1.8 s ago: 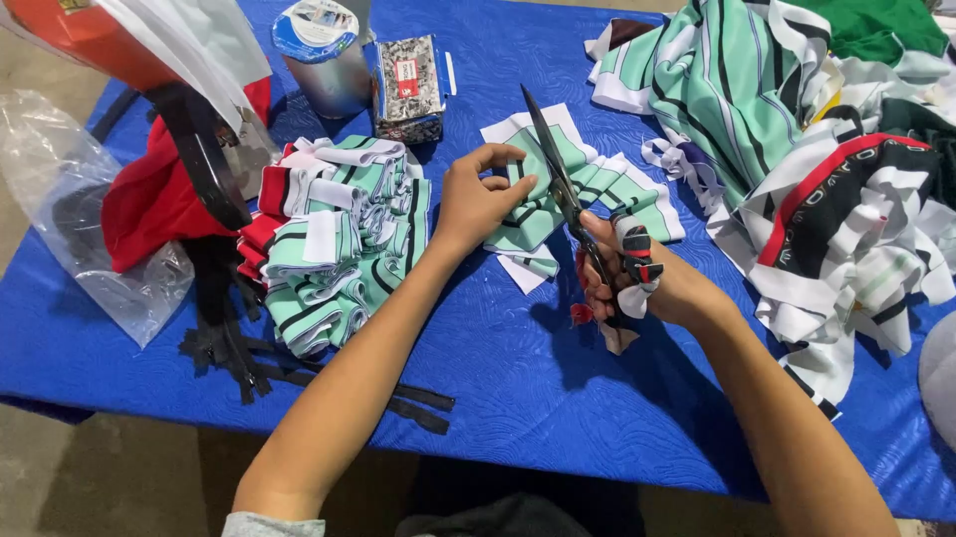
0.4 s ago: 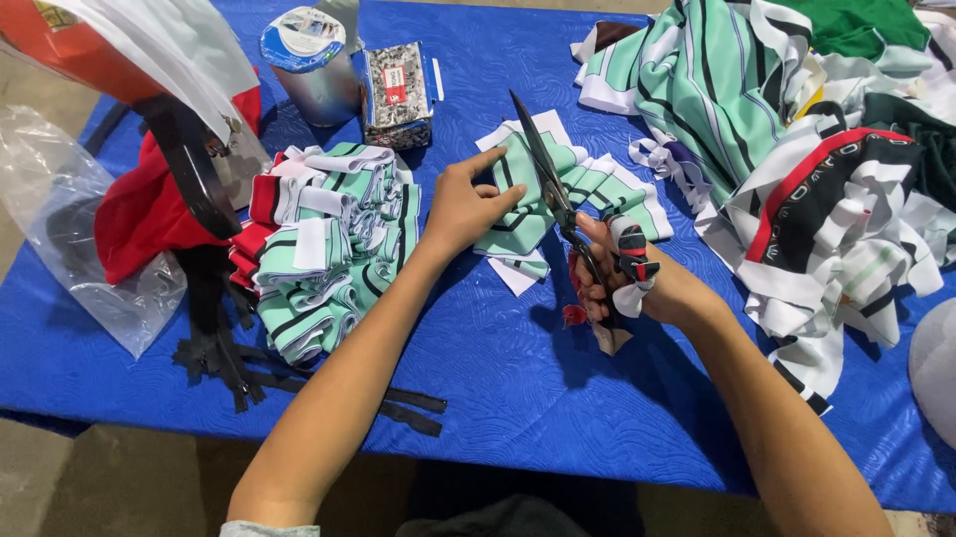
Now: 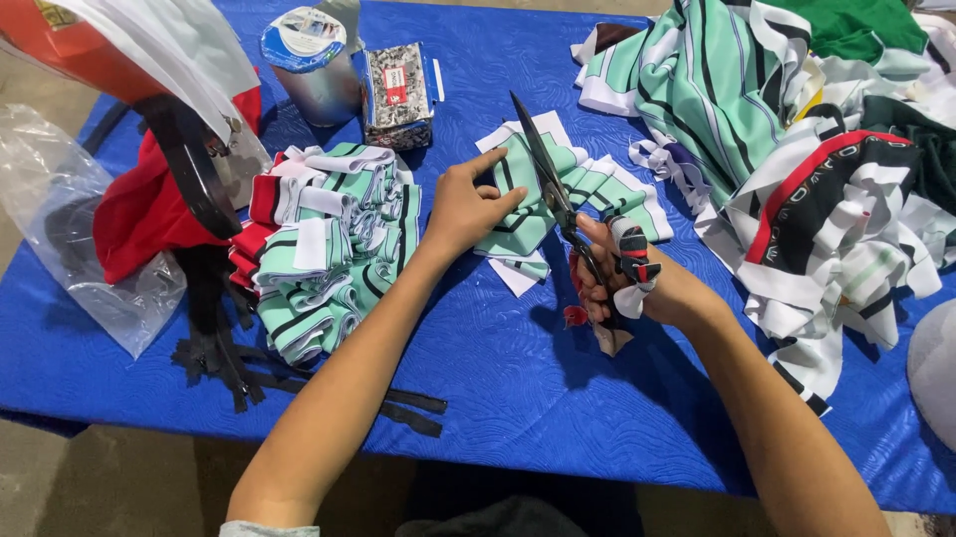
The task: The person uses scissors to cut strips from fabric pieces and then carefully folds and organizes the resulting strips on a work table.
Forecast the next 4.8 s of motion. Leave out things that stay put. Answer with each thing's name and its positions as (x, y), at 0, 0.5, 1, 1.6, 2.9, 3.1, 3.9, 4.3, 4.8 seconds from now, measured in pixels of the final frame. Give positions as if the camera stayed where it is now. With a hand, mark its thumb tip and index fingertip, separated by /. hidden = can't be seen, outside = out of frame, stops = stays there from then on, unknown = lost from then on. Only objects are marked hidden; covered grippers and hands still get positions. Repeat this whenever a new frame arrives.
left hand: (521, 195)/(506, 153) (520, 197)/(504, 156) (519, 197)/(505, 153) (524, 199)/(505, 151) (513, 183)/(507, 146) (517, 178)/(516, 145) (515, 173)/(517, 156) (513, 173)/(514, 157) (513, 180)/(508, 143)

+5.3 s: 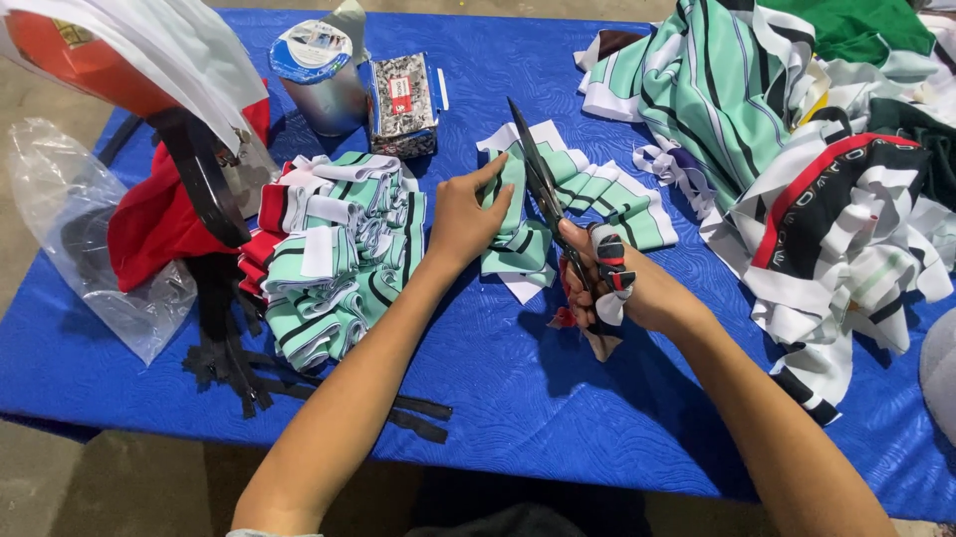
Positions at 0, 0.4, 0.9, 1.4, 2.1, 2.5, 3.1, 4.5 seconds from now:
large black tailor's scissors: (554, 215) (545, 216) (537, 217) (543, 210) (528, 200) (525, 201) (526, 194) (716, 164)
mint striped fabric strip with white back: (512, 225) (513, 226) (511, 228) (513, 227) (512, 229) (512, 226) (510, 227) (540, 212)
left hand: (508, 189)/(503, 153) (507, 189)/(505, 154) (509, 191)/(508, 152) (510, 192)/(507, 155) (512, 192)/(507, 152) (511, 193)/(506, 152) (511, 193)/(506, 153) (545, 188)/(552, 173)
right hand: (561, 221)/(561, 292) (546, 225)/(567, 295) (549, 228)/(565, 296) (538, 233)/(547, 287) (544, 222)/(551, 278) (538, 219)/(562, 285) (532, 207)/(552, 270) (612, 223)/(632, 150)

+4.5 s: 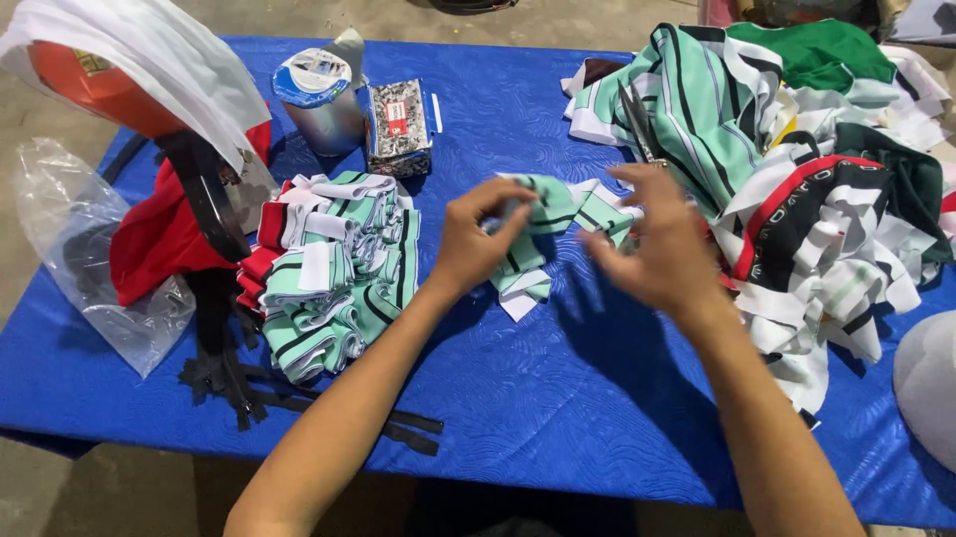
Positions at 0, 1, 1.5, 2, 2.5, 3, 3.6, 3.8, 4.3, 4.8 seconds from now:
mint striped fabric strip with white back: (526, 231) (554, 214) (507, 171) (516, 222) (517, 235) (514, 228) stops
left hand: (531, 209)/(537, 195) (538, 259)/(534, 225) (530, 12)/(504, 2) (534, 243)/(533, 204) (554, 295)/(550, 224) (517, 256)/(520, 265) (524, 322)/(535, 252) (523, 327)/(534, 254) (533, 327)/(528, 309) (516, 327)/(531, 297)
right hand: (594, 240)/(609, 173) (623, 189)/(625, 190) (522, 317)/(535, 312) (521, 375)/(515, 359) (548, 406)/(502, 370) (516, 336)/(490, 299) (516, 361)/(521, 351) (515, 375)/(519, 366) (527, 332)/(527, 331) (532, 318)/(527, 289)

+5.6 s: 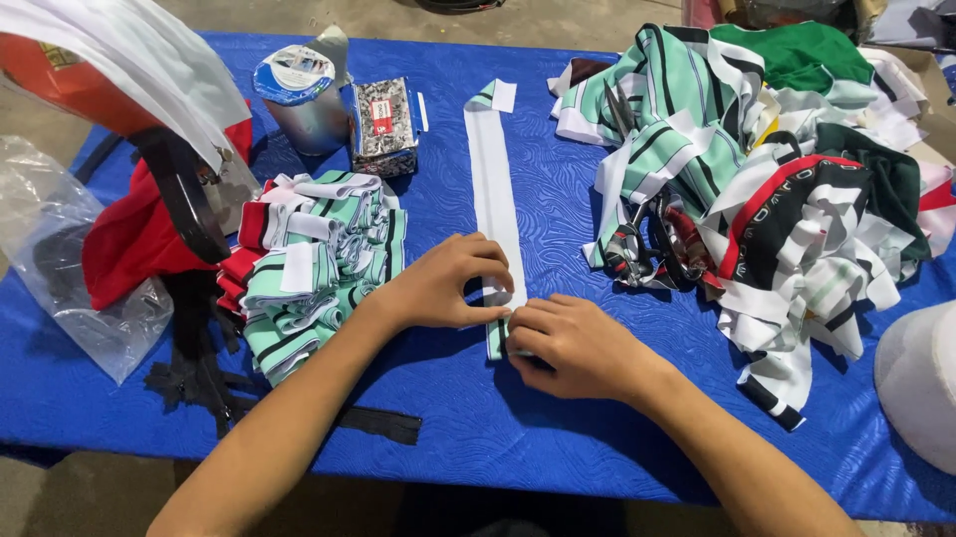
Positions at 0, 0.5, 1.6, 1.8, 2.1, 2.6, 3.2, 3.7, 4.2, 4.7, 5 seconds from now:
mint striped fabric strip with white back: (497, 227) (493, 230) (498, 224) (495, 234) (497, 244) (492, 246) (493, 246) (493, 244) (491, 253) stops
left hand: (512, 314)/(509, 292) (513, 293)/(513, 291) (507, 305)/(524, 255) (512, 324)/(512, 241) (510, 329)/(516, 247) (495, 320)/(509, 293) (493, 313)/(511, 284) (505, 284)/(509, 270) (514, 282)/(516, 228) (508, 284)/(509, 280) (495, 323)/(511, 285)
right hand: (512, 356)/(521, 352) (512, 323)/(510, 319) (507, 332)/(519, 329) (510, 351)/(518, 344) (507, 361)/(514, 354) (505, 312)/(500, 298) (512, 327)/(501, 285) (507, 351)/(505, 318) (506, 355)/(513, 347) (507, 322)/(503, 314) (507, 313)/(503, 287)

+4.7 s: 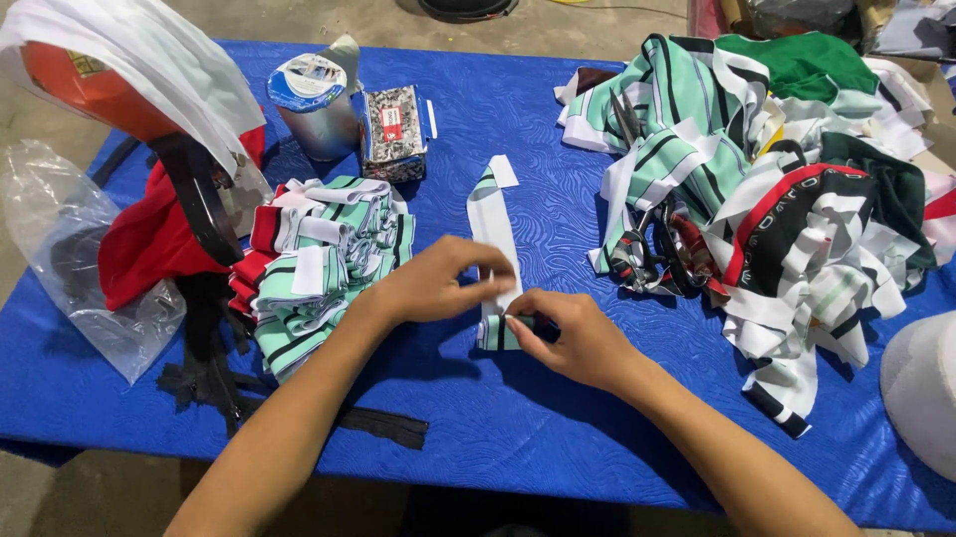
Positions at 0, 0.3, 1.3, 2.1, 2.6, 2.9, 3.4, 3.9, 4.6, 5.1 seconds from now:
mint striped fabric strip with white back: (496, 261) (494, 259) (495, 303) (490, 287) (489, 288) (487, 287) (488, 288) (506, 294) stops
left hand: (515, 289)/(515, 284) (501, 327)/(517, 289) (513, 294)/(515, 253) (497, 354)/(519, 307) (497, 291)/(505, 282) (493, 302)/(497, 301) (500, 304)/(498, 300) (512, 301)/(510, 297) (508, 317)/(507, 298) (491, 329)/(500, 296)
right hand: (513, 326)/(509, 318) (514, 317)/(510, 291) (515, 386)/(525, 380) (510, 315)/(503, 305) (508, 321)/(501, 306) (509, 320)/(504, 300) (506, 348)/(515, 341) (516, 337)/(519, 336) (522, 317)/(521, 282) (530, 312)/(525, 290)

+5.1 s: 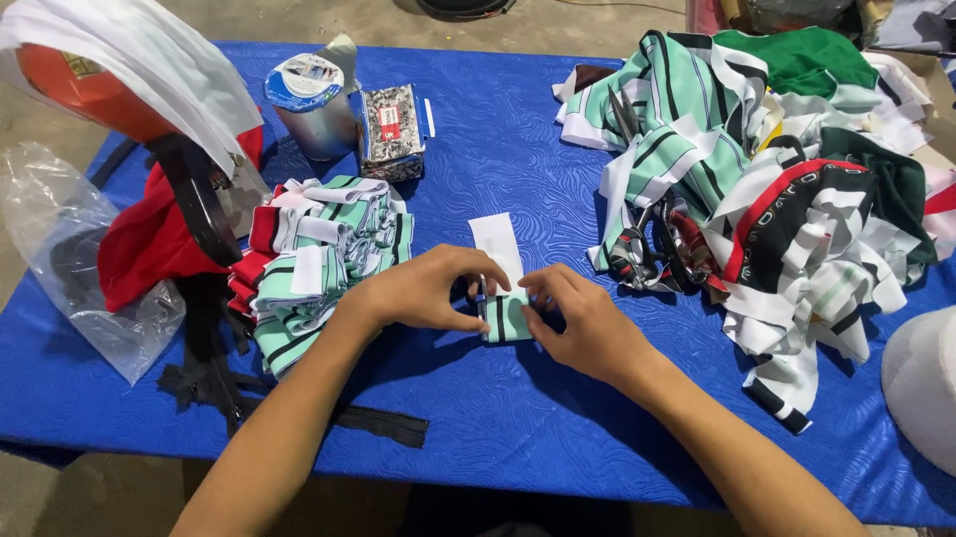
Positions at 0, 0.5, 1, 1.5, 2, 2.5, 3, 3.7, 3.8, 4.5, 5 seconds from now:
mint striped fabric strip with white back: (503, 286) (502, 286) (502, 287) (508, 309) (508, 311) (508, 310) (508, 312) (505, 308) (502, 310) (499, 333) (495, 335)
left hand: (489, 328)/(498, 295) (488, 326)/(517, 281) (504, 311)/(508, 302) (511, 328)/(507, 304) (512, 293)/(519, 299) (503, 326)/(513, 300) (502, 312)/(505, 303) (501, 292)/(507, 290) (499, 294)/(507, 289) (509, 291)/(501, 306) (498, 268)/(507, 292)
right hand: (528, 310)/(523, 288) (531, 312)/(519, 284) (517, 337)/(524, 323) (519, 357)/(529, 351) (515, 312)/(514, 296) (518, 310)/(510, 295) (519, 314)/(509, 295) (511, 341)/(517, 329) (509, 345)/(516, 333) (514, 328)/(511, 315) (499, 325)/(490, 305)

